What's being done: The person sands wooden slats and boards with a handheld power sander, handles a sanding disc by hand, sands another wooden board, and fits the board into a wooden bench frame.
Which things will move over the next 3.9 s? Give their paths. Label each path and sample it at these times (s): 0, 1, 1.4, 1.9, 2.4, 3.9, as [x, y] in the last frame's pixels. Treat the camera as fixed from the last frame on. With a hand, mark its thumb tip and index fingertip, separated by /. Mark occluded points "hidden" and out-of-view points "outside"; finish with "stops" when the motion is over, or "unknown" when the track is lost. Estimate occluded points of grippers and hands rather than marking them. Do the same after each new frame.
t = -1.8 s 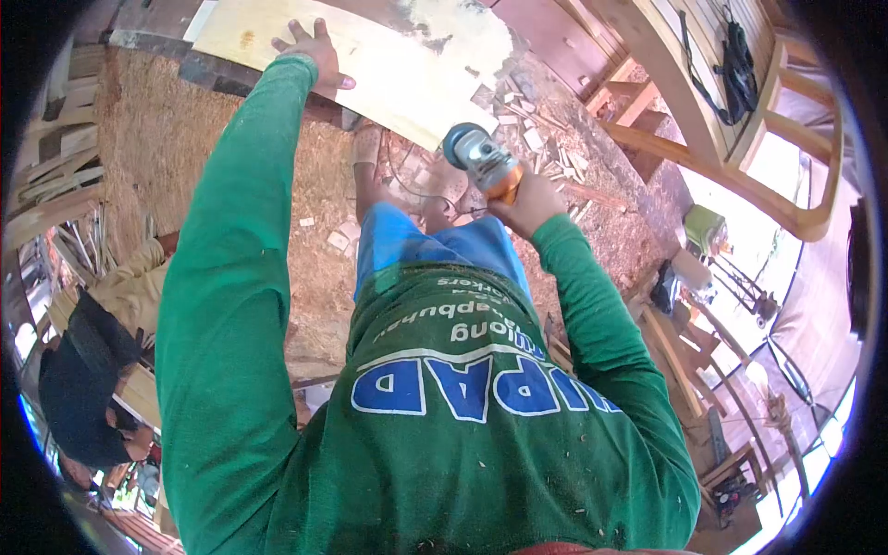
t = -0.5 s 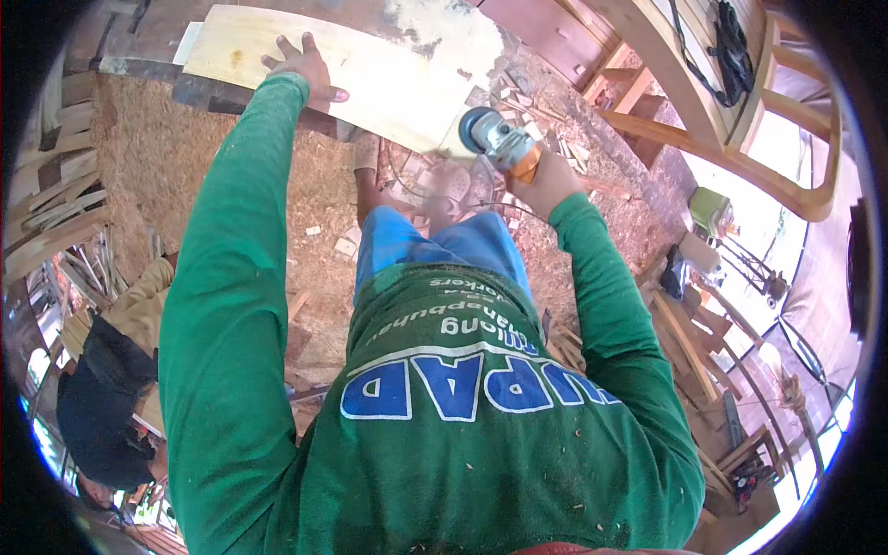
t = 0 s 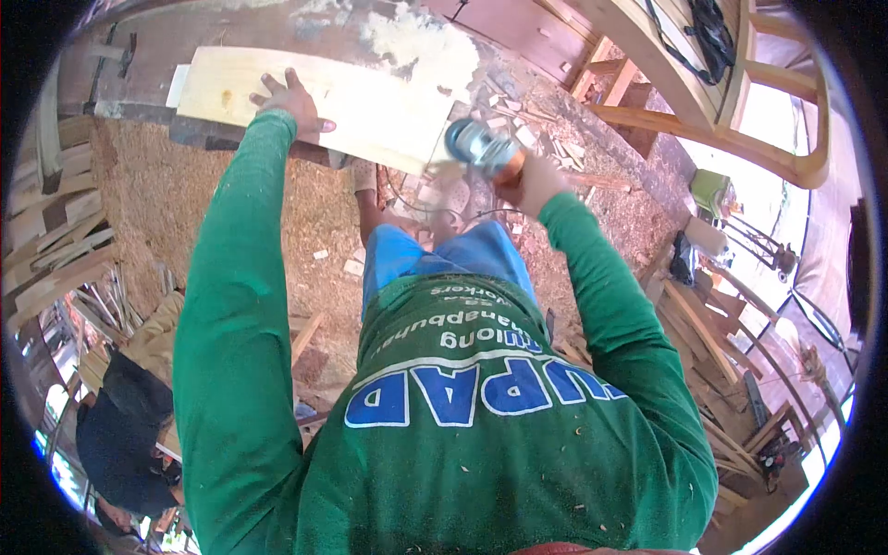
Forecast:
orange and grey power sander: [488, 150] [494, 156] [512, 160] [598, 249] [525, 196] [487, 162]
pale wooden boards with tenon ends: [326, 105] [327, 105] [330, 103] [326, 104] [326, 104] [311, 115]
left hand: [325, 127]/[289, 68] [326, 130]/[294, 74] [336, 121]/[300, 75] [476, 255]/[484, 229] [407, 155]/[382, 123] [378, 152]/[335, 106]
right hand: [497, 192]/[512, 166] [495, 199]/[513, 179] [506, 197]/[519, 183] [577, 265]/[587, 256] [523, 230]/[534, 207] [484, 198]/[501, 180]

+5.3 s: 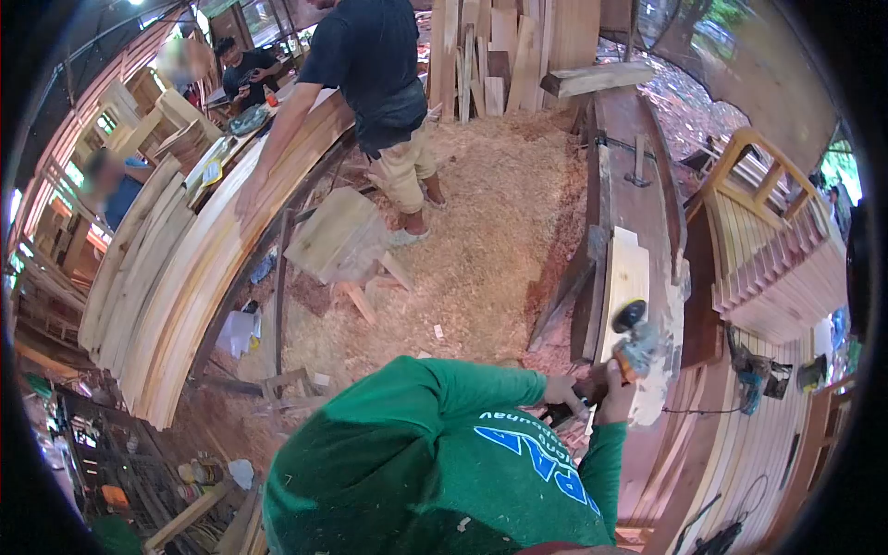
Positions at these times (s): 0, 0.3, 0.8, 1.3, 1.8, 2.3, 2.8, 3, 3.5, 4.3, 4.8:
orange and grey power sander: [624, 361] [553, 320] [449, 324] [446, 320] [462, 314] [516, 336] [530, 353] [530, 338] [570, 259] [638, 218] [640, 220]
pale wooden boards with tenon ends: [623, 294] [623, 294] [628, 328] [653, 321] [656, 338] [641, 346] [637, 365] [645, 339] [649, 330] stops
left hand: [579, 419]/[580, 415] [555, 377]/[553, 375] [485, 333]/[485, 339] [474, 327]/[477, 334] [484, 328]/[484, 334] [510, 345]/[506, 350] [519, 359]/[514, 361] [521, 352]/[517, 356] [561, 290]/[557, 290] [624, 238]/[615, 229] [628, 241]/[614, 236]
right hand: [612, 366]/[612, 360] [604, 421]/[617, 420] [588, 417]/[595, 421] [592, 398]/[597, 403] [599, 413]/[601, 418] [608, 445]/[605, 442] [610, 431]/[616, 434] [611, 430]/[611, 435] [607, 431]/[610, 435] [581, 435]/[585, 449] outside

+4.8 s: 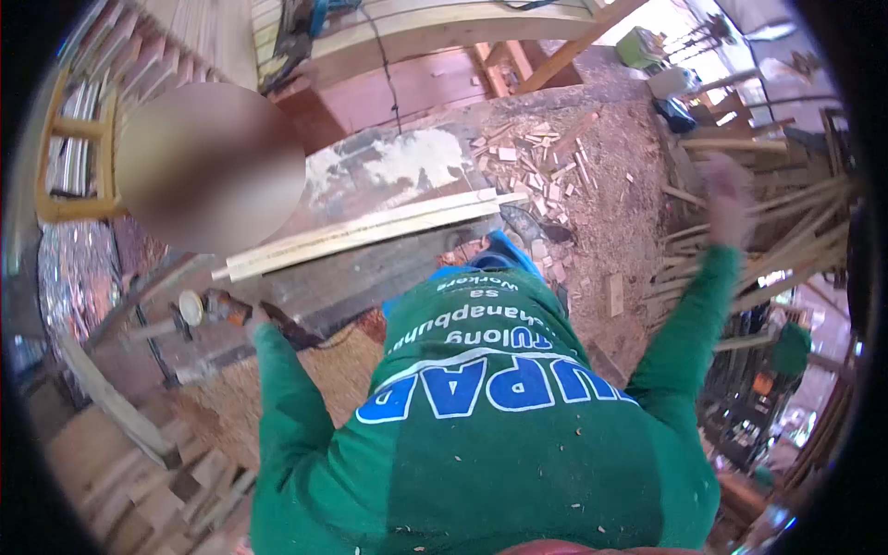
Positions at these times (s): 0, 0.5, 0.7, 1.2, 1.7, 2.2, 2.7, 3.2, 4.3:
orange and grey power sander: [226, 308] [235, 308] [246, 312] stops
left hand: [257, 301]/[262, 316] [310, 313]/[293, 326] [402, 286]/[394, 289] [562, 200]/[555, 194] [529, 7]/[525, 13] outside outside outside outside
right hand: [687, 176]/[692, 170] [783, 182]/[783, 174] [785, 183]/[783, 174] [813, 193]/[810, 183] unknown

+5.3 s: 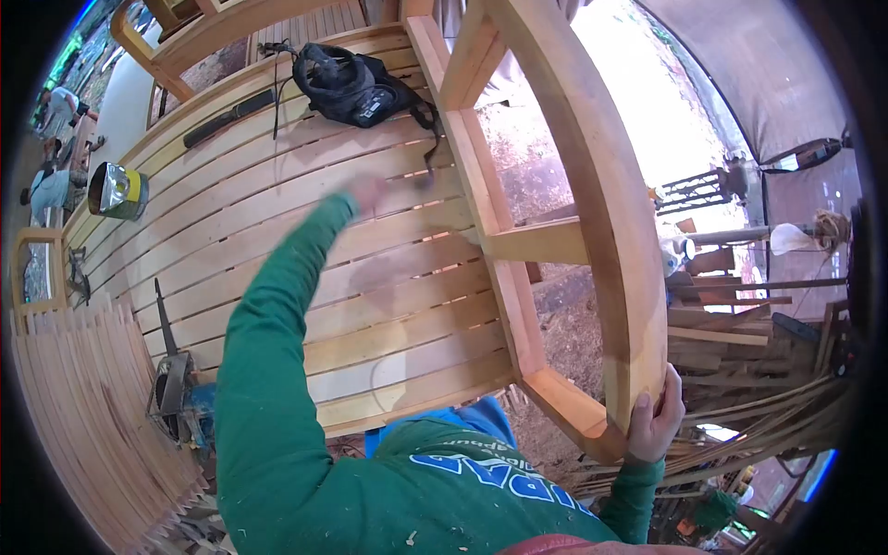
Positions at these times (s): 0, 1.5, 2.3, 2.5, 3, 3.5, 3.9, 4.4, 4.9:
pale wooden boards with tenon ends: outside outside outside outside outside [497, 523] [491, 412] [457, 350] [467, 356]
left hand: [378, 189]/[376, 187] [401, 547]/[400, 546] outside/[387, 547] [376, 552]/[380, 543] [352, 550]/[357, 534] [425, 481]/[419, 461] [412, 323]/[406, 315] [417, 311]/[400, 309] [437, 321]/[425, 318]
right hand: [647, 393]/[661, 362] [604, 431]/[640, 403] [423, 547]/[416, 540] [454, 535]/[451, 524] [492, 530]/[490, 519] [562, 504]/[557, 493] [526, 468]/[523, 456] [508, 442]/[501, 431] [501, 456]/[503, 445]

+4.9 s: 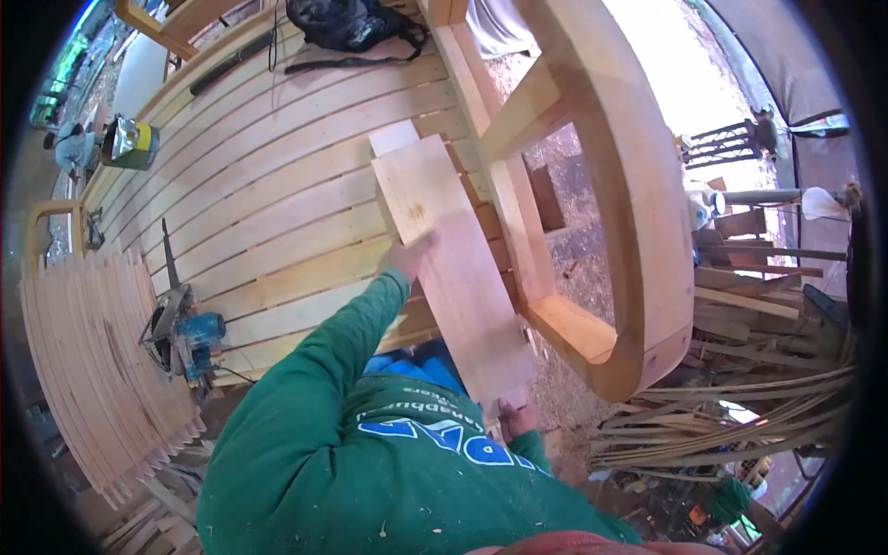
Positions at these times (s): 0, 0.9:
pale wooden boards with tenon ends: [455, 264] [450, 185]
left hand: [429, 234]/[421, 235] [428, 138]/[410, 151]
right hand: [501, 400]/[506, 389] [481, 323]/[488, 313]

